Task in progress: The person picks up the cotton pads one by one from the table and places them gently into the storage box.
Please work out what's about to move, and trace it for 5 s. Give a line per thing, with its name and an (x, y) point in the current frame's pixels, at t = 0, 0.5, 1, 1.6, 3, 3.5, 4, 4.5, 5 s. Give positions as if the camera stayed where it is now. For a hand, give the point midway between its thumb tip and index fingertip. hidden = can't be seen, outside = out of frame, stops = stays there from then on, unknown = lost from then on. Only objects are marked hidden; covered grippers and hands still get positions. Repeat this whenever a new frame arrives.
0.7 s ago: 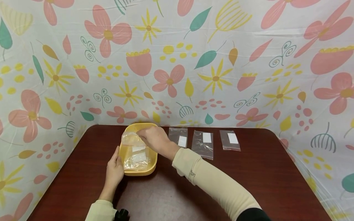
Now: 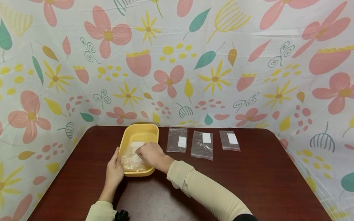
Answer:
right hand: (145, 155) (147, 160) (150, 159) (165, 166) (215, 171) (224, 151) (226, 140) (229, 138) (230, 139)

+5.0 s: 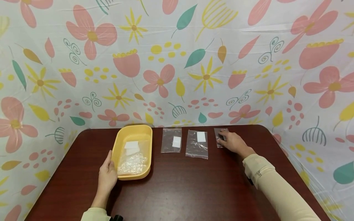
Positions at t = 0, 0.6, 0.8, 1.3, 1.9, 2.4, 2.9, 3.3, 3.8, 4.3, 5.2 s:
small clear cotton pad packet with white label: (221, 138) (222, 138) (221, 139) (221, 139) (221, 141) (211, 151) (198, 168) (188, 172) (169, 171) (158, 160) (144, 146)
right hand: (224, 136) (224, 138) (225, 139) (225, 139) (226, 141) (219, 154) (205, 170) (195, 176) (177, 175) (164, 164) (152, 144)

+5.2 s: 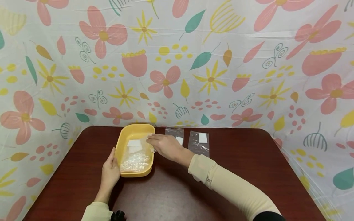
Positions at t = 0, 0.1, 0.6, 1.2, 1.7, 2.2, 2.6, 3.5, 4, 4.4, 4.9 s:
small clear cotton pad packet with white label: (148, 144) (147, 144) (139, 144) (137, 146) (134, 147) (134, 148) (138, 147) stops
right hand: (155, 142) (154, 141) (146, 141) (143, 142) (138, 144) (141, 147) (141, 145) (157, 161) (176, 170) (189, 162) (196, 147)

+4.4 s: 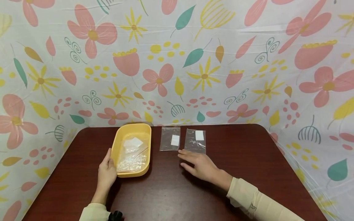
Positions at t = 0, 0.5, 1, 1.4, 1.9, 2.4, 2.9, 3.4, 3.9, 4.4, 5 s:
clear cotton pad packet with white label: (195, 142) (195, 142) (195, 142) (194, 143) (194, 143) (194, 144) (194, 144) (194, 145) (195, 148) (196, 157) (192, 173)
right hand: (185, 160) (192, 145) (195, 136) (196, 139) (196, 138) (197, 138) (198, 139) (198, 139) (199, 142) (201, 149) (196, 163)

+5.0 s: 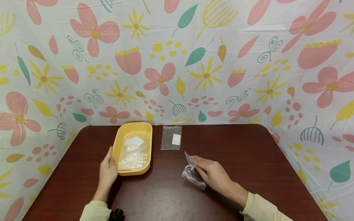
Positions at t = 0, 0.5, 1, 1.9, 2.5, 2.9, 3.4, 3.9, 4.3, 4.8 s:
clear cotton pad packet with white label: (192, 173) (182, 178) (169, 178) (143, 173) (142, 153) (138, 145) (134, 142) (134, 142) (133, 144) (133, 145)
right hand: (197, 163) (186, 169) (172, 170) (147, 166) (144, 146) (142, 136) (138, 132) (137, 133) (137, 140) (138, 142)

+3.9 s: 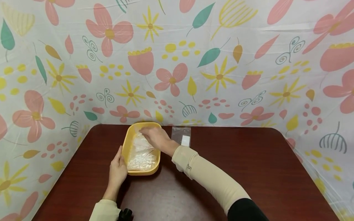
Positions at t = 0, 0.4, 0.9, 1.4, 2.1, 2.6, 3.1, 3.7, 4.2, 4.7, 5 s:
right hand: (146, 133) (146, 140) (147, 143) (148, 142) (158, 143) (171, 150) (179, 151) (181, 140) (180, 138) (180, 141) (180, 141)

